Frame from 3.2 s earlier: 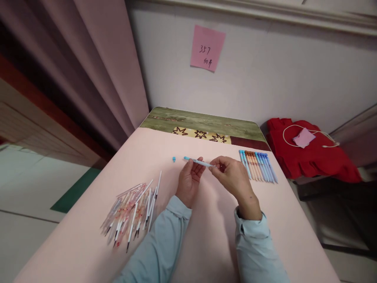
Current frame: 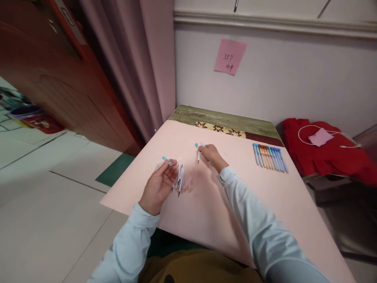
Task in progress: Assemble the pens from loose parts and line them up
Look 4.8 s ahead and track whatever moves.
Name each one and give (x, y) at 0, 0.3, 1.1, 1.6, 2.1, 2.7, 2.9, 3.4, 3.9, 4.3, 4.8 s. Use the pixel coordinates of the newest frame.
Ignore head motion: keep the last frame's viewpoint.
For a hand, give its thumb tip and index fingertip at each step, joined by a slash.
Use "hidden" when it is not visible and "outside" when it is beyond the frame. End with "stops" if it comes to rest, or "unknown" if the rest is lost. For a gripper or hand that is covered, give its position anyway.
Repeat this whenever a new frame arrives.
light blue pen barrel: (204, 147) (223, 162) (226, 190) (228, 191) (231, 190) (240, 163) (234, 160) (234, 165) stops
blue pen upper section: (167, 160) (206, 176) (208, 163) (211, 164) (221, 168) (216, 145) (214, 148) (217, 150) (222, 153) stops
white ink refill: (199, 156) (215, 172) (214, 167) (216, 167) (224, 165) (242, 153) (233, 151) (225, 155) hidden hidden hidden
left hand: (169, 162)/(172, 161) (208, 178)/(211, 177) (210, 165)/(212, 164) (214, 166)/(215, 166) (226, 173)/(227, 172) (219, 147)/(220, 146) (216, 148)/(217, 148) (219, 151)/(219, 151) (226, 154)/(225, 155) stops
right hand: (199, 150)/(200, 154) (213, 166)/(221, 170) (227, 191)/(223, 195) (228, 190)/(224, 195) (231, 185)/(225, 188) (244, 159)/(237, 158) (236, 161)/(233, 160) (232, 164)/(231, 165) (235, 163)/(236, 163) (235, 163)/(235, 167) (233, 165)/(235, 166)

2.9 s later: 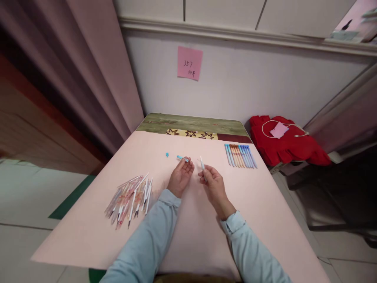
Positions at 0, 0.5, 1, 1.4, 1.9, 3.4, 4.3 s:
blue pen upper section: (183, 159) (186, 160) (191, 163) stops
white ink refill: (201, 160) (194, 164) hidden hidden hidden hidden hidden
left hand: (185, 159)/(186, 158) (189, 161)/(189, 161) (195, 164)/(194, 165) (195, 164)/(195, 166) stops
right hand: (204, 170)/(203, 168) (202, 174)/(202, 174) (205, 172)/(206, 171) (204, 172)/(206, 175) (203, 174)/(206, 174) (206, 171)/(201, 177) (200, 177)/(201, 177)

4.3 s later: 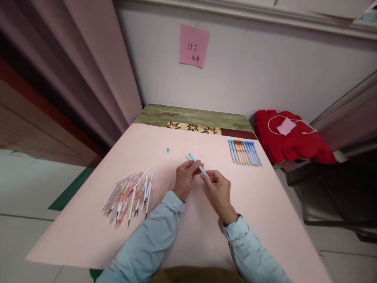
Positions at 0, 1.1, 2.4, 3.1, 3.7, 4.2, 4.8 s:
light blue pen barrel: (204, 171) (198, 173) (198, 166) (196, 168) stops
small blue pen end cap: (168, 149) (168, 149) (188, 152) (183, 148) (185, 149) stops
left hand: (200, 161)/(201, 164) (187, 156)/(192, 159) (189, 150)/(186, 149) (183, 148)/(182, 147) (185, 150)/(183, 148) (189, 152)/(187, 150) (184, 149)/(184, 149)
right hand: (203, 175)/(204, 175) (200, 178)/(197, 180) (202, 172)/(200, 172) (200, 174)/(198, 175) (200, 175)/(198, 175) (201, 174)/(199, 176) (201, 174)/(201, 175)

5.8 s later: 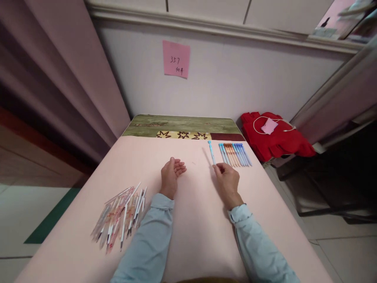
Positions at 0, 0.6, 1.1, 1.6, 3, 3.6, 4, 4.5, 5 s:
light blue pen: (223, 154) (223, 154) (223, 154) (223, 154) (223, 154) (222, 150) (224, 148) (189, 181) (181, 182)
left hand: (173, 157)/(179, 161) (178, 158)/(181, 161) (178, 158)/(181, 162) (180, 160)/(181, 162) (190, 175)/(189, 172) (191, 176)/(189, 173) (191, 176)/(189, 173) (184, 167)/(185, 168) (172, 166)/(176, 165)
right hand: (216, 166)/(216, 167) (222, 161)/(223, 163) (222, 159)/(223, 161) (194, 163)/(194, 165) (227, 157)/(228, 158) (227, 157)/(227, 155) (228, 157)/(229, 158) (197, 194)/(197, 197) (187, 199)/(188, 201)

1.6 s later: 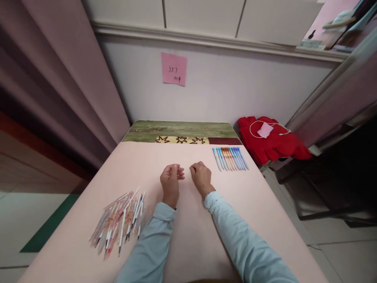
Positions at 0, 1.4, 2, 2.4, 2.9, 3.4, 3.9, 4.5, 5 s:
light blue pen: (220, 159) (220, 159) (219, 154) (221, 152) (187, 185) (178, 187) (191, 192) (189, 185) (179, 187)
left hand: (177, 165)/(179, 167) (188, 180)/(187, 176) (188, 180)/(187, 177) (188, 180)/(187, 177) (181, 171)/(183, 172) (170, 171)/(174, 169) (175, 172)/(177, 167) (184, 176)/(188, 179) (182, 183)/(182, 186)
right hand: (192, 168)/(191, 169) (224, 161)/(225, 162) (224, 161)/(225, 159) (225, 161)/(226, 162) (195, 198)/(194, 201) (185, 203)/(185, 205) (189, 199)/(188, 195) (189, 200)/(187, 199) (183, 197)/(182, 201)

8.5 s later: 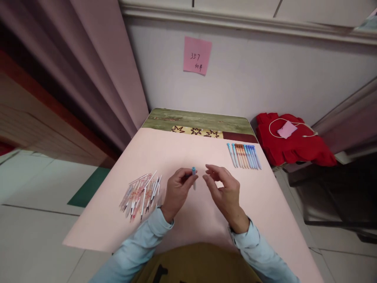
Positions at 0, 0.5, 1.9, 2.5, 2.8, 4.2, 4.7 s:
light blue pen: (194, 174) (197, 176) (200, 183) (199, 183) (199, 176) stops
left hand: (197, 176)/(196, 174) (193, 170)/(194, 167) (192, 168)/(197, 167) (196, 171)/(195, 175) (194, 171)/(199, 174) (199, 174)/(198, 178) (197, 173)/(196, 179)
right hand: (205, 177)/(203, 170) (203, 187)/(202, 186) (203, 184)/(198, 188) (199, 188)/(198, 194) (203, 182)/(198, 190) (200, 183)/(202, 186) (200, 183)/(202, 185)

